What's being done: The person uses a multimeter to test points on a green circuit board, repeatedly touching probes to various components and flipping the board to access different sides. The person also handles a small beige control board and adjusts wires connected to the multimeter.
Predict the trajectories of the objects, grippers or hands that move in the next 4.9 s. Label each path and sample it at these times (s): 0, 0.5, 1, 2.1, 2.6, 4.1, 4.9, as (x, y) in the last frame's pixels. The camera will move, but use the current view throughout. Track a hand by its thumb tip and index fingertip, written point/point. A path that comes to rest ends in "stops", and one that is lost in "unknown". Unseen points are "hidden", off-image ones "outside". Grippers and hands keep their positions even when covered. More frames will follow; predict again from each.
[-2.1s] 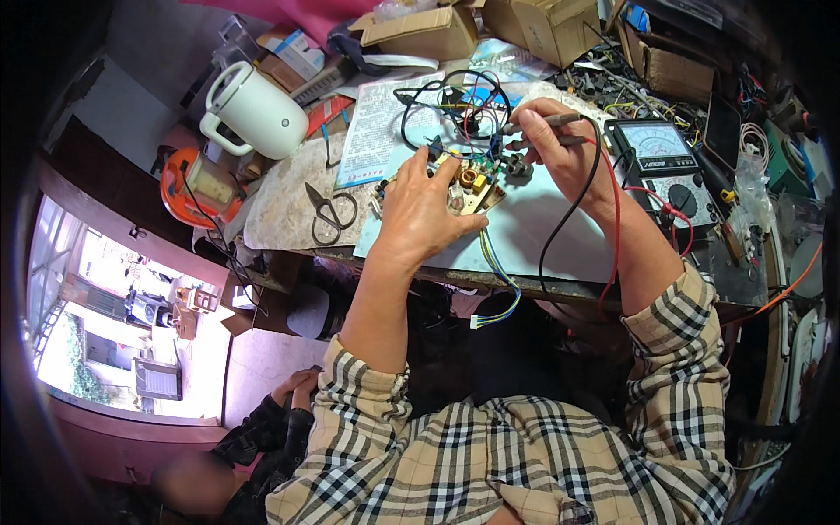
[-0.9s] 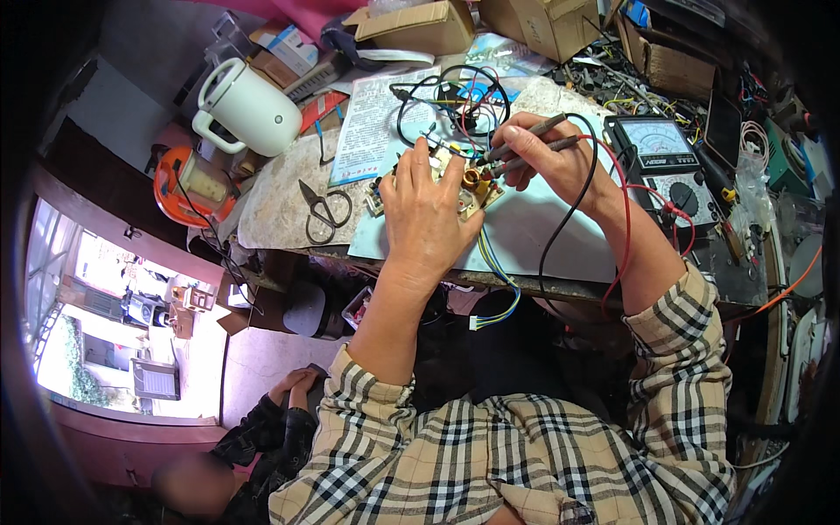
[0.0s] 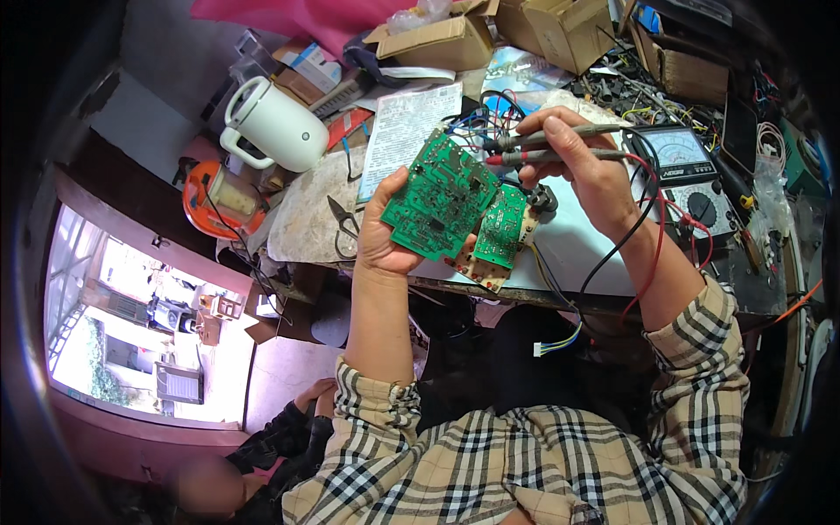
pair of red and black multimeter probes: (551, 146) (556, 145) (569, 126) (561, 132) (519, 155) (502, 132) (511, 133)
left hand: (391, 168)/(438, 158) (417, 178)/(450, 163) (481, 217)/(465, 170) (418, 164)/(444, 153) (402, 163)/(450, 151) (405, 159)/(454, 150) (411, 159)/(455, 156)
right hand: (551, 116)/(522, 133) (557, 114)/(527, 131) (592, 94)/(553, 107) (576, 103)/(541, 116) (523, 132)/(499, 142) (508, 105)/(485, 123) (506, 111)/(491, 122)

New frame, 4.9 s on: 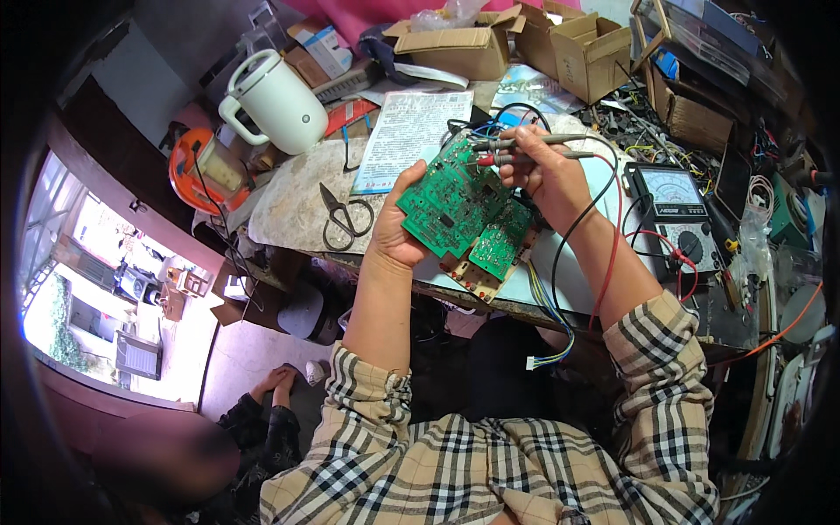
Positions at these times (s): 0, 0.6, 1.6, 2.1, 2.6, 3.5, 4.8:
pair of red and black multimeter probes: (522, 150) (520, 153) (519, 155) (502, 159) (508, 155) (528, 152) (530, 174)
right hand: (522, 127)/(504, 136) (519, 129)/(502, 139) (517, 133)/(501, 143) (506, 136)/(490, 145) (504, 135)/(490, 145) (524, 129)/(507, 141) (498, 158)/(492, 163)

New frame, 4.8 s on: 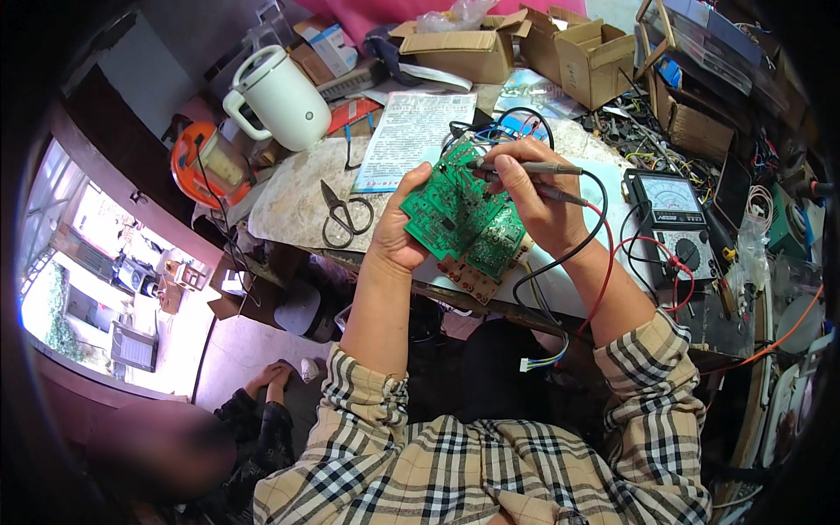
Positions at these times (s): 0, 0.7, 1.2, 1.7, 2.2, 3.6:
right hand: (499, 161)/(493, 166) (521, 139)/(504, 144) (519, 141)/(499, 149) (512, 147)/(495, 154) (513, 146)/(495, 154) (490, 163)/(478, 167)

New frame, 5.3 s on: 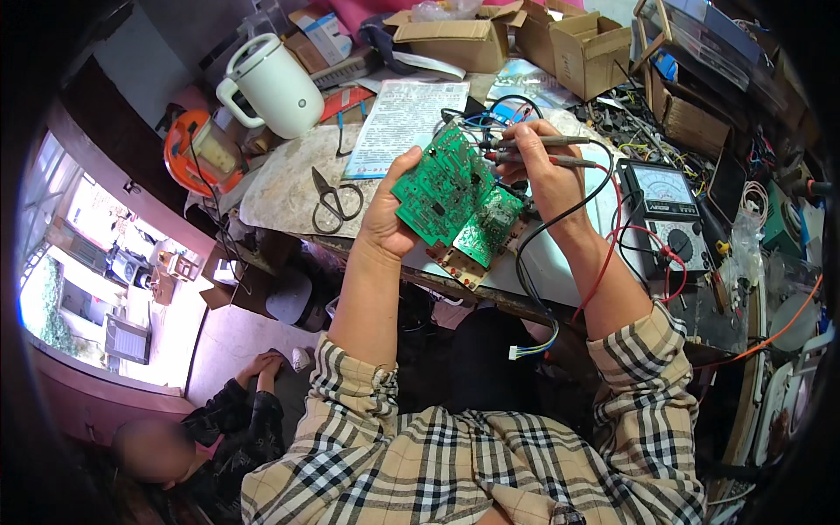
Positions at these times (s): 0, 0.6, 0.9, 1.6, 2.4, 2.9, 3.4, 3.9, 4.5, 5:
green circuit board with yellow components and wires: (441, 188) (441, 186) (440, 187) (438, 187) (437, 188) (436, 188) (436, 175) (419, 165) (431, 139) (431, 149)
pair of red and black multimeter probes: (538, 151) (537, 156) (534, 155) (525, 167) (522, 170) (519, 171) (575, 136) (573, 139) (557, 140) (476, 241)
small beige control board: (482, 239) (482, 239) (482, 239) (482, 239) (482, 239) (482, 239) (482, 239) (482, 239) (482, 239) (444, 265)
left hand: (412, 147)/(453, 150) (413, 147)/(452, 150) (411, 147)/(453, 150) (410, 145)/(450, 147) (408, 146)/(454, 148) (408, 146)/(452, 147) (409, 132)/(448, 138) (421, 135)/(431, 142) (453, 86)/(429, 87) (468, 106)/(436, 95)
right hand: (521, 126)/(506, 140) (514, 131)/(504, 146) (513, 131)/(501, 146) (495, 153)/(492, 167) (490, 160)/(491, 172) (489, 159)/(488, 174) (567, 108)/(546, 120) (564, 114)/(545, 122) (545, 117)/(526, 132) (445, 245)/(439, 242)

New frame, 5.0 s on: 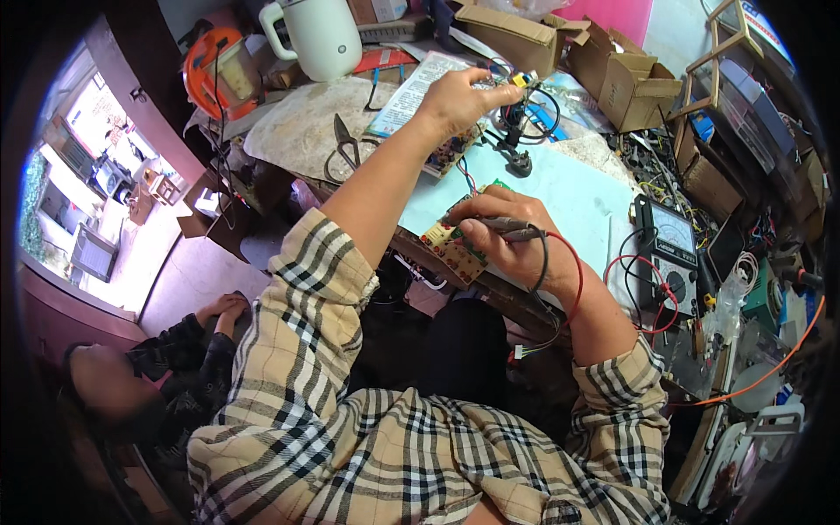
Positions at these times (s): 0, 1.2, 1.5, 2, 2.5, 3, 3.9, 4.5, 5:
green circuit board with yellow components and wires: (466, 129) (471, 156) (468, 162) (472, 163) (471, 163) (471, 161) (480, 166) (477, 166) (474, 162)
pair of red and black multimeter probes: (499, 228) (584, 168) (576, 164) (566, 164) (558, 166) (554, 167) (585, 164) stops
small beige control board: (466, 243) (557, 211) stops
left hand: (519, 99)/(485, 79) (507, 188)/(492, 132) (500, 194)/(486, 132) (490, 199)/(491, 136) (491, 200)/(492, 139) (490, 199)/(490, 139) (487, 199)/(477, 134) (485, 197)/(471, 134) (488, 192)/(461, 134)
right hand: (469, 224)/(461, 219) (570, 149)/(566, 154) (566, 147)/(560, 149) (562, 145)/(548, 156) (550, 148)/(535, 157) (540, 148)/(529, 157) (570, 138)/(550, 153) (565, 141)/(549, 158) (574, 142)/(557, 151)

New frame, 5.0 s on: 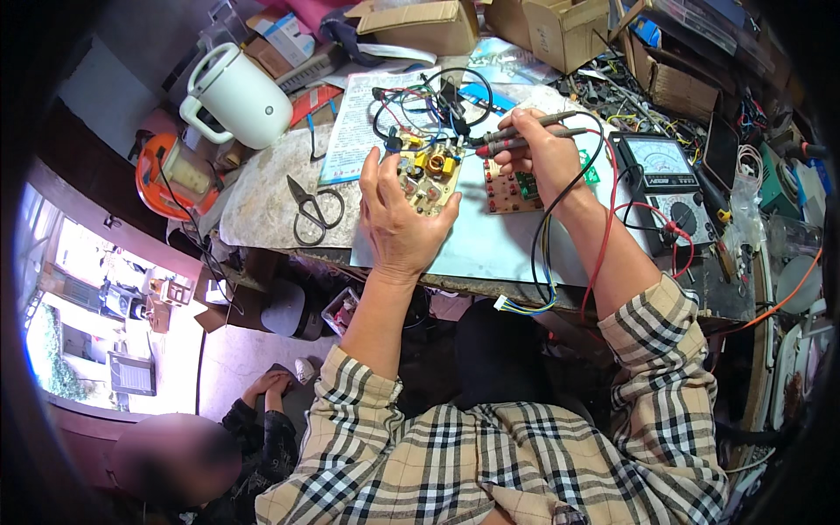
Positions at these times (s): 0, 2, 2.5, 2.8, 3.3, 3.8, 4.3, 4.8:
green circuit board with yellow components and wires: (423, 175) (394, 174) (415, 186) stops
pair of red and black multimeter probes: (525, 134) (484, 208) stops
left hand: (451, 197)/(396, 154) (423, 195)/(369, 156) (437, 213)/(390, 170) (444, 217)/(397, 170) (446, 220)/(400, 174) stops
right hand: (515, 109)/(503, 126) (489, 173)/(483, 163) (455, 158)/(456, 148) (458, 163)/(459, 156) (461, 158)/(463, 162) (464, 153)/(466, 158) (466, 149)/(468, 155) (469, 157)/(466, 160)

